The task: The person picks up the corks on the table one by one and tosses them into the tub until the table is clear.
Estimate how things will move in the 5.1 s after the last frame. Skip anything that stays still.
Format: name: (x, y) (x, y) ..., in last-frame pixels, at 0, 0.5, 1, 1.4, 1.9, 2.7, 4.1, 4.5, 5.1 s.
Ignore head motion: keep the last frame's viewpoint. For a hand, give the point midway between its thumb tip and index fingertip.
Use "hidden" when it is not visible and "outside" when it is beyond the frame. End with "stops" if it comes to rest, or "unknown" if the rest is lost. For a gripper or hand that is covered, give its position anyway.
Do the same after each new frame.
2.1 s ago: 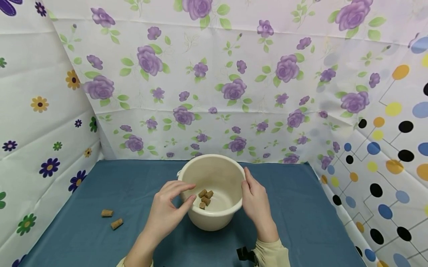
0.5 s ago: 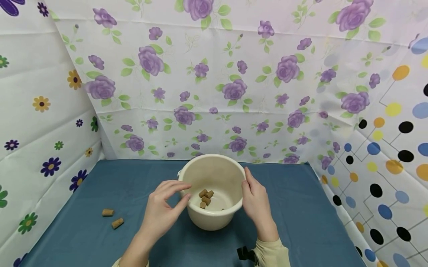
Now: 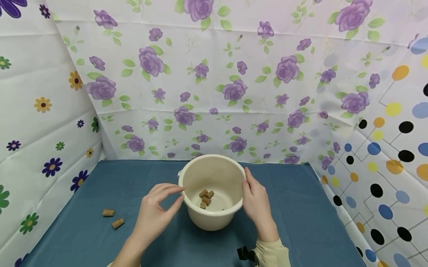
left hand: (183, 192) (174, 195) (168, 196) (158, 200) (140, 209) (123, 216) (118, 223) (119, 224) (120, 227)

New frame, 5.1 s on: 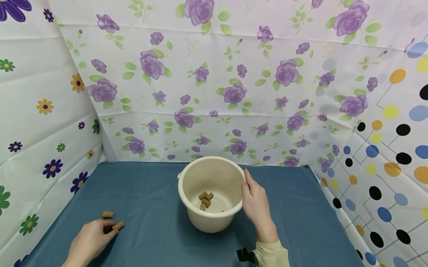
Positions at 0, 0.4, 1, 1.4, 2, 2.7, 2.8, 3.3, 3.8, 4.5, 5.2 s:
brown cork: (118, 226) (118, 226) (121, 222) (127, 215) (139, 205) (152, 196) (154, 194) (162, 190) (165, 189) (168, 190) (183, 184)
left hand: (119, 228) (118, 228) (121, 224) (127, 216) (139, 206) (151, 195) (153, 194) (160, 190) (163, 189) (166, 190) (180, 185)

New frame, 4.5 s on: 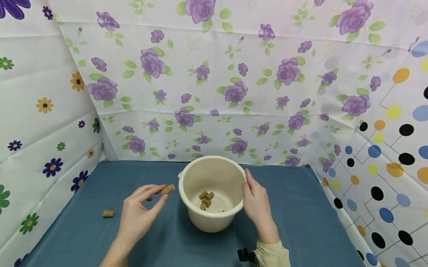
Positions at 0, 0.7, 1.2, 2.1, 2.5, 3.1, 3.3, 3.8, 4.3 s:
brown cork: (169, 189) (183, 184) (199, 185) (220, 201) hidden hidden hidden hidden hidden
left hand: (166, 189) (181, 185) (196, 186) (217, 188) (216, 189) (215, 191) (212, 194) (198, 199) (171, 200)

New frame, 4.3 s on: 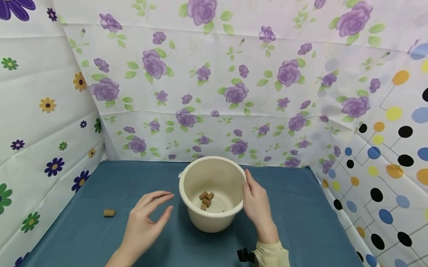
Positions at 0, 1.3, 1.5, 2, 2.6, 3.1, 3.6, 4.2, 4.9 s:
left hand: (172, 199) (116, 204) (116, 206) (115, 208) (114, 211) (115, 212) (114, 213) (115, 211) (116, 209)

